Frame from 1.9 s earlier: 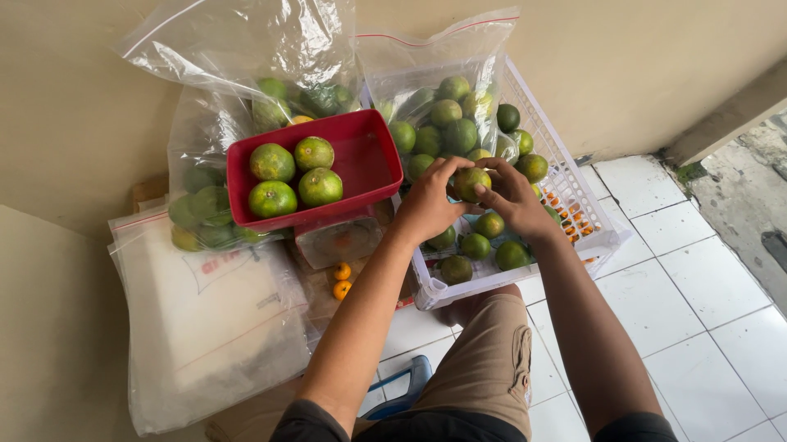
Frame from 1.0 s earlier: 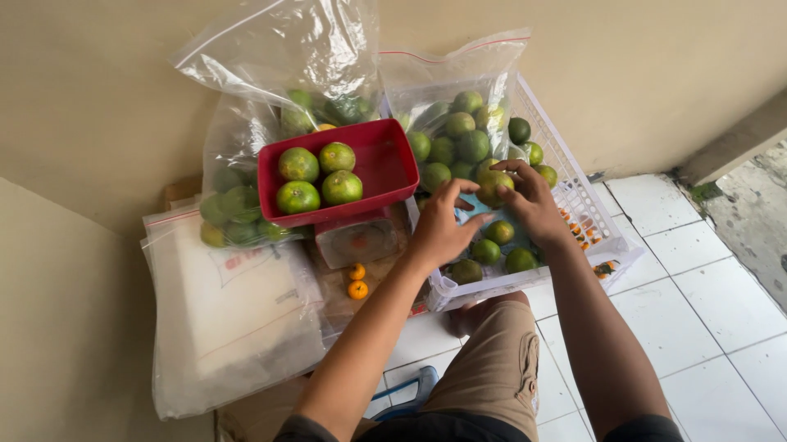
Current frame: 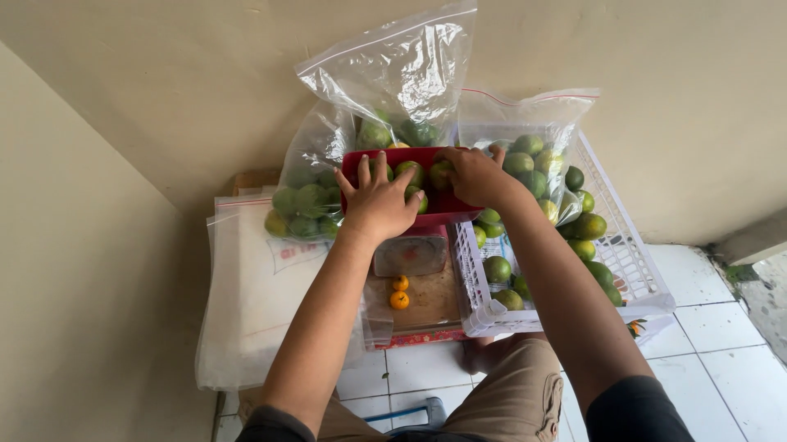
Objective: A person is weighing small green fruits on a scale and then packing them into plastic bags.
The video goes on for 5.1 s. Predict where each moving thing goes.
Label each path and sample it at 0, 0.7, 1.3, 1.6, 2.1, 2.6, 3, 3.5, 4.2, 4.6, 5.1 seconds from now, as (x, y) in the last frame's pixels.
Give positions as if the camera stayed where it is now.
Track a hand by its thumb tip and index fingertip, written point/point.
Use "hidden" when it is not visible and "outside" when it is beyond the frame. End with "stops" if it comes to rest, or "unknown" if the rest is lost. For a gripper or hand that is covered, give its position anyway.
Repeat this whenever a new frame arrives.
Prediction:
green citrus fruit: hidden hidden hidden hidden hidden hidden hidden hidden hidden (515, 269) (549, 225)
left hand: (419, 194)/(415, 171) (418, 190)/(414, 171) (477, 191)/(475, 167) (557, 233)/(577, 216) (562, 242)/(573, 228) (538, 244)/(571, 216) (536, 238)/(569, 206) (515, 253)/(543, 236) (514, 256)/(522, 231) (526, 282)/(508, 264) (547, 210)/(556, 212)
right hand: (446, 174)/(441, 162) (448, 180)/(444, 160) (499, 181)/(497, 165) (575, 192)/(568, 180) (587, 234)/(590, 196) (565, 223)/(582, 204) (549, 242)/(582, 207) (555, 243)/(559, 230) (546, 256)/(537, 231) (537, 275)/(534, 244) (558, 239)/(552, 231)

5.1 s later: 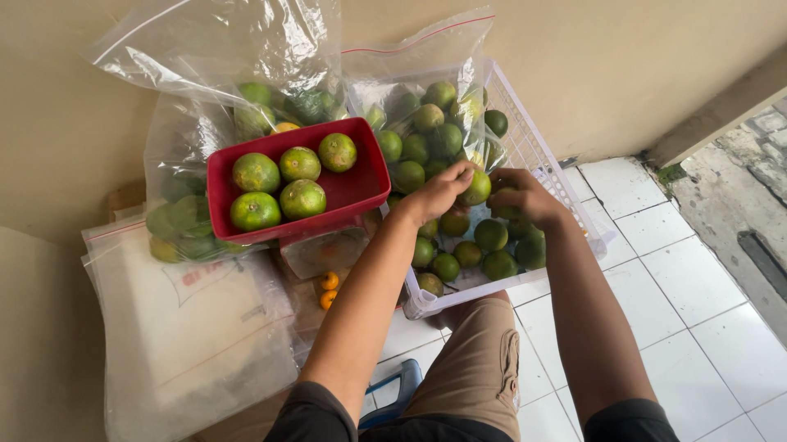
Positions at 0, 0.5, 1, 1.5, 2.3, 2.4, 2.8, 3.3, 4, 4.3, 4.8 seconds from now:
green citrus fruit: (473, 185) (464, 170) (456, 163) (454, 161) (474, 168) (477, 169) (478, 172) (489, 170) (343, 173) (346, 182) (341, 185)
dark green citrus fruit: (504, 204) (496, 181) (497, 182) (485, 213) (481, 227) stops
left hand: (469, 171)/(480, 169) (452, 137)/(473, 171) (471, 154)/(463, 152) (446, 147)/(458, 146) (478, 167)/(478, 144) (478, 167)/(479, 145) (472, 163)/(479, 147) (485, 201)/(488, 200) (294, 199)/(304, 183) (298, 203)/(310, 185) (303, 197)/(313, 180)
right hand: (485, 200)/(479, 191) (504, 169)/(486, 158) (506, 156)/(482, 167) (473, 231)/(473, 204) (477, 182)/(480, 150) (478, 181)/(480, 150) (479, 176)/(478, 151) (483, 174)/(486, 148) (337, 167)/(353, 149) (347, 176)/(357, 164) (352, 180)/(357, 171)

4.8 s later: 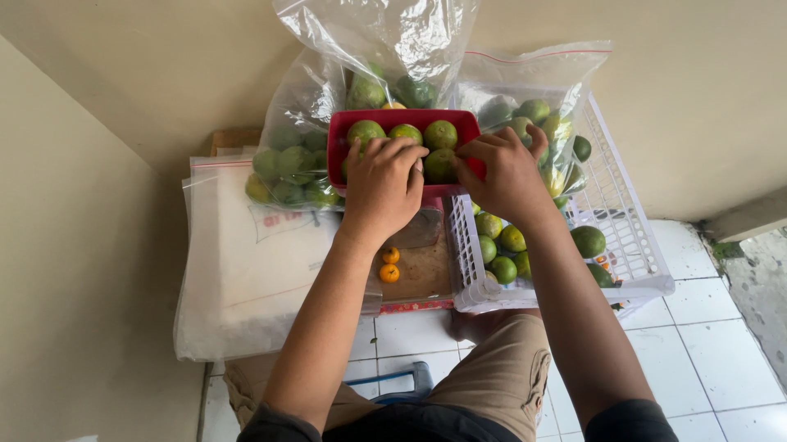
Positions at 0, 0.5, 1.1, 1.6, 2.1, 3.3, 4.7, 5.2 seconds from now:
clear zip-top plastic bag: (263, 264) (263, 264) (263, 257) (254, 258) (252, 267) (286, 254) (276, 250) (243, 249)
left hand: (415, 166)/(424, 154) (400, 198)/(414, 185) (284, 307)/(279, 283) (274, 267)/(275, 284) (261, 286)/(262, 265) (289, 233)/(281, 225) (167, 238)/(165, 235) (298, 285)/(276, 234)
right hand: (456, 163)/(461, 158) (475, 182)/(474, 173) (304, 307)/(292, 276) (297, 256)/(299, 259) (335, 223)/(322, 242) (331, 225)/(310, 227) (337, 258)/(331, 255) (316, 259)/(297, 233)

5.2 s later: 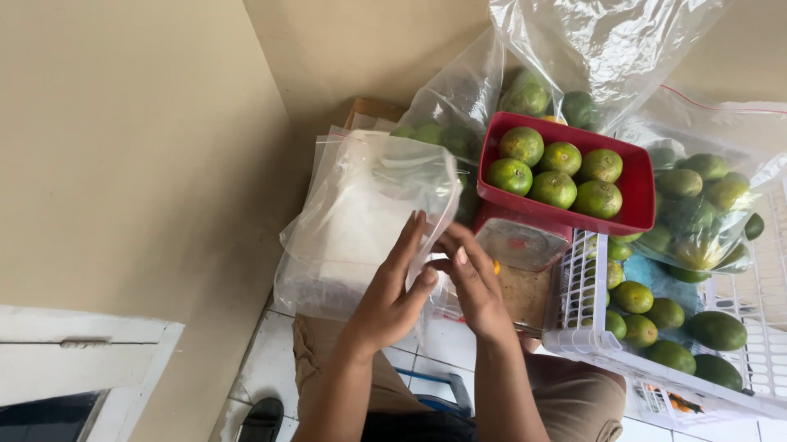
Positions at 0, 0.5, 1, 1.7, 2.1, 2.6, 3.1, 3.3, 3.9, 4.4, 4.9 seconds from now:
clear zip-top plastic bag: (375, 215) (368, 223) (356, 217) (405, 244) (408, 255) (358, 238) (406, 220) (425, 214) (400, 204) (406, 217) (411, 240)
left hand: (434, 269)/(422, 212) (417, 245)/(428, 266) (415, 234)/(417, 243) (416, 258)/(409, 240) (323, 233)/(350, 259) (368, 267)/(340, 207) (396, 233)/(349, 224) (415, 238)/(384, 225) (362, 236)/(372, 243) (363, 240)/(371, 240) (365, 257)/(381, 255)
right hand: (456, 250)/(434, 217) (433, 252)/(429, 212) (413, 261)/(415, 254) (496, 236)/(483, 241) (515, 236)/(496, 240) (443, 266)/(446, 271) (474, 245)/(470, 241) (462, 255)/(469, 249) (482, 246)/(480, 239) (468, 235)/(485, 236) (467, 244)/(485, 248)

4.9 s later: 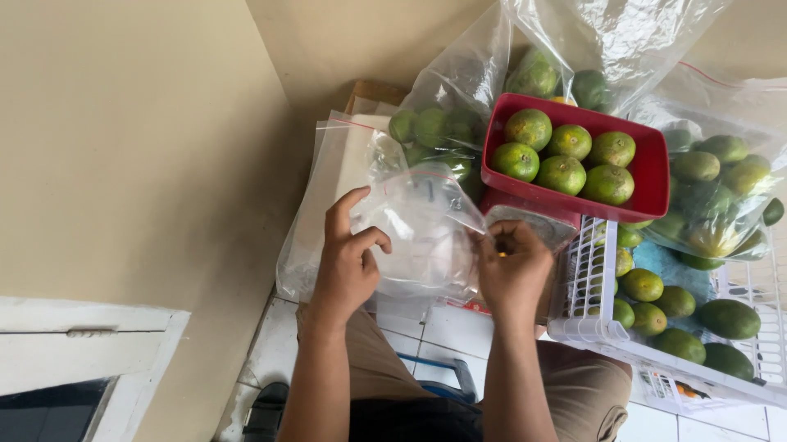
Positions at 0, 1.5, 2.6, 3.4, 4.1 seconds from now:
green citrus fruit: (515, 162) (515, 162) (534, 156) (419, 220) hidden
clear zip-top plastic bag: (412, 227) (398, 223) (406, 217) (389, 230) (395, 225)
left hand: (365, 245)/(381, 243) (368, 252)/(354, 180) (379, 245)/(356, 175) (364, 260)/(367, 180) (376, 260)/(370, 178)
right hand: (471, 231)/(489, 235) (460, 201)/(461, 186) (577, 154)/(552, 127) (418, 234)/(433, 190) (519, 151)/(545, 118)

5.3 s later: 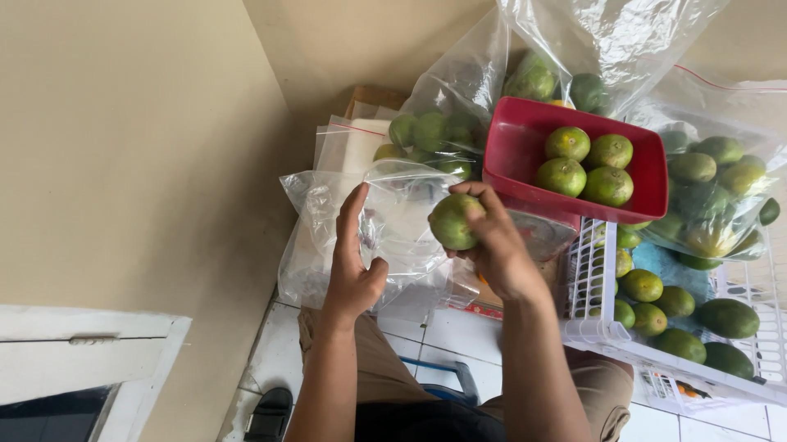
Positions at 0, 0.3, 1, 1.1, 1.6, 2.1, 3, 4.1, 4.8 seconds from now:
green citrus fruit: (456, 221) (413, 212) (395, 220) (398, 220) (402, 220) (398, 220) (394, 220) hidden hidden
green citrus fruit: (561, 177) (561, 177) (561, 177) (561, 177) (547, 175) (520, 150) (435, 211) (398, 206) (402, 208)
green citrus fruit: (567, 144) (567, 144) (567, 144) (567, 144) (567, 144) (567, 144) (567, 144) (567, 144) (551, 158)
left hand: (375, 268)/(366, 187) (374, 269)/(363, 186) (381, 262)/(370, 184) (385, 260)/(376, 185) (388, 254)/(377, 184) (387, 256)/(376, 186) (378, 264)/(365, 185) (379, 257)/(369, 175) (387, 256)/(378, 176)
right hand: (471, 213)/(454, 188) (425, 229)/(438, 192) (467, 216)/(473, 183) (495, 208)/(504, 179) (548, 184)/(556, 166) (503, 162)/(535, 139) (430, 221)/(433, 195) (436, 228)/(433, 178) (554, 176)/(555, 139)

